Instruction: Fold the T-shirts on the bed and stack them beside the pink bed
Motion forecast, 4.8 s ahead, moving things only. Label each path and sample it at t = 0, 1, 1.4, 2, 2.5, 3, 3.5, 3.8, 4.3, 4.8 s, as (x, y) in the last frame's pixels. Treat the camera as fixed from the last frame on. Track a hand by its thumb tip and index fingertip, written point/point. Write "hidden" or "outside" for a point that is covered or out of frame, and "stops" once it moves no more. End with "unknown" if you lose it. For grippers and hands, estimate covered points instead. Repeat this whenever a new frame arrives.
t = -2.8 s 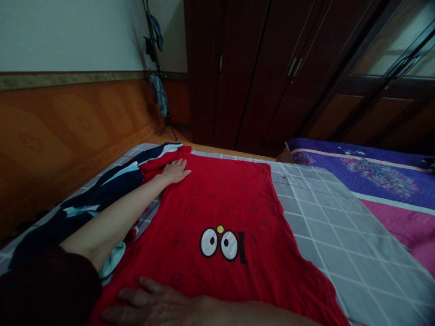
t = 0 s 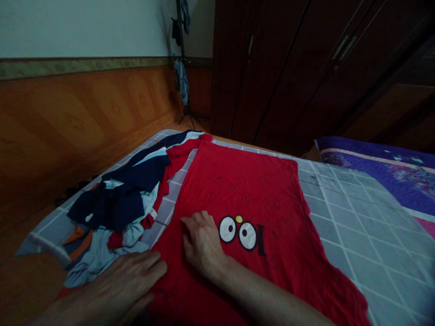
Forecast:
red T-shirt with cartoon eyes: (241, 225) (246, 227) (246, 227) (235, 212) (230, 210) stops
left hand: (150, 295)/(166, 279) (172, 279)/(167, 289) (182, 277)/(196, 240) (325, 291)/(322, 285) (322, 307)/(341, 296) (319, 303)/(323, 293) (321, 305)/(333, 298) (321, 304)/(346, 299) (319, 303)/(337, 297) (319, 291)/(328, 287)
right hand: (186, 236)/(180, 222) (176, 242)/(175, 217) (225, 212)/(224, 191) outside outside outside (348, 295)/(341, 294) (357, 293)/(352, 287) (351, 301)/(350, 312) (360, 302)/(357, 277)

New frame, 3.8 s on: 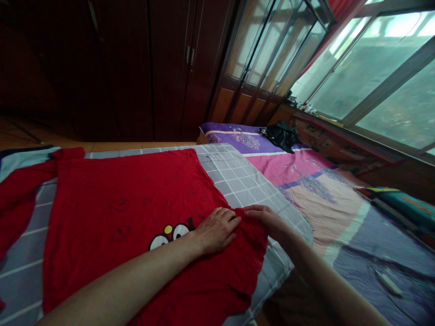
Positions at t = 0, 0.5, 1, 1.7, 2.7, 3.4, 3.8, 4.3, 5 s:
left hand: (236, 236)/(243, 222) (235, 236)/(240, 224) (233, 229)/(235, 223) (233, 229)/(241, 215) (228, 218)/(238, 213) (228, 219)/(238, 215) (234, 222)/(241, 215) (217, 211)/(227, 214) (213, 213)/(225, 221)
right hand: (244, 214)/(242, 212) (244, 221)/(246, 226) (246, 217)/(242, 205) (244, 226)/(239, 226) (268, 243)/(268, 245) (262, 262)/(255, 261) (260, 264)/(251, 255) (264, 263)/(258, 258) (257, 270)/(252, 270)

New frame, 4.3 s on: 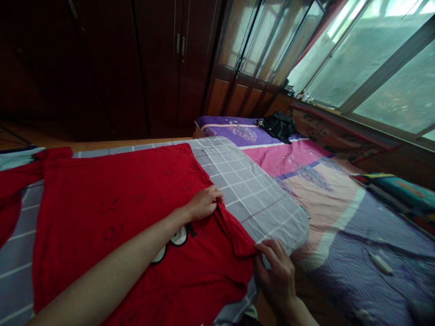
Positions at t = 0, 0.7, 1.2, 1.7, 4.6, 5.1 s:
red T-shirt with cartoon eyes: (144, 223) (145, 222) (147, 227) (159, 225) stops
left hand: (213, 204)/(223, 207) (208, 207)/(221, 214) (227, 225)/(228, 205) (242, 255)/(243, 218) unknown
right hand: (260, 252)/(254, 249) (253, 260)/(248, 260) (241, 270)/(235, 250) (214, 198)/(205, 191) (158, 169)/(156, 153) (174, 160)/(177, 149)

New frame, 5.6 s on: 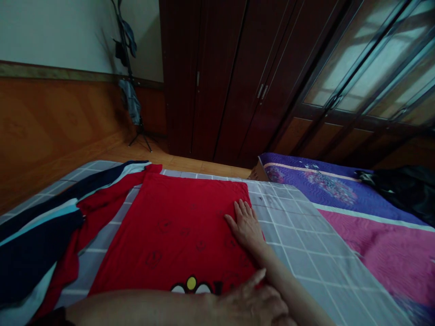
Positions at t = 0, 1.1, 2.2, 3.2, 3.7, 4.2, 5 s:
red T-shirt with cartoon eyes: (189, 267) (189, 267) (189, 267) (189, 267) (189, 267) (191, 282) (191, 287)
left hand: outside/(285, 307) (164, 199)/(161, 185) (141, 295)/(144, 250) outside unknown
right hand: (227, 215)/(236, 202) (227, 216)/(236, 202) (228, 216)/(235, 203) (255, 312)/(247, 272) outside outside outside

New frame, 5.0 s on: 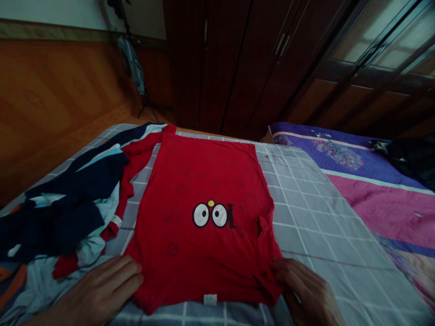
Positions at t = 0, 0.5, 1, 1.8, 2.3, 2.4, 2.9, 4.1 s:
red T-shirt with cartoon eyes: (209, 213) (209, 210) (209, 207) (210, 180) (211, 182) (212, 182) (205, 177) (205, 177)

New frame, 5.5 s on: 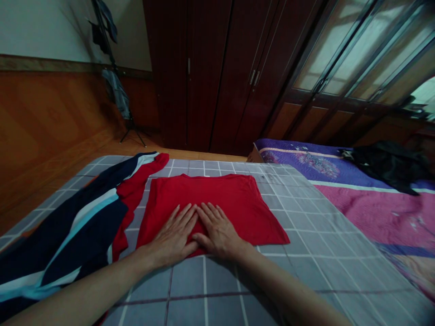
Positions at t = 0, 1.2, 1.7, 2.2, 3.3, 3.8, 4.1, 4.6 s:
left hand: (198, 243)/(202, 214) (175, 201)/(168, 187) (166, 196)/(171, 187) (179, 207)/(174, 188) (179, 209)/(170, 190) unknown

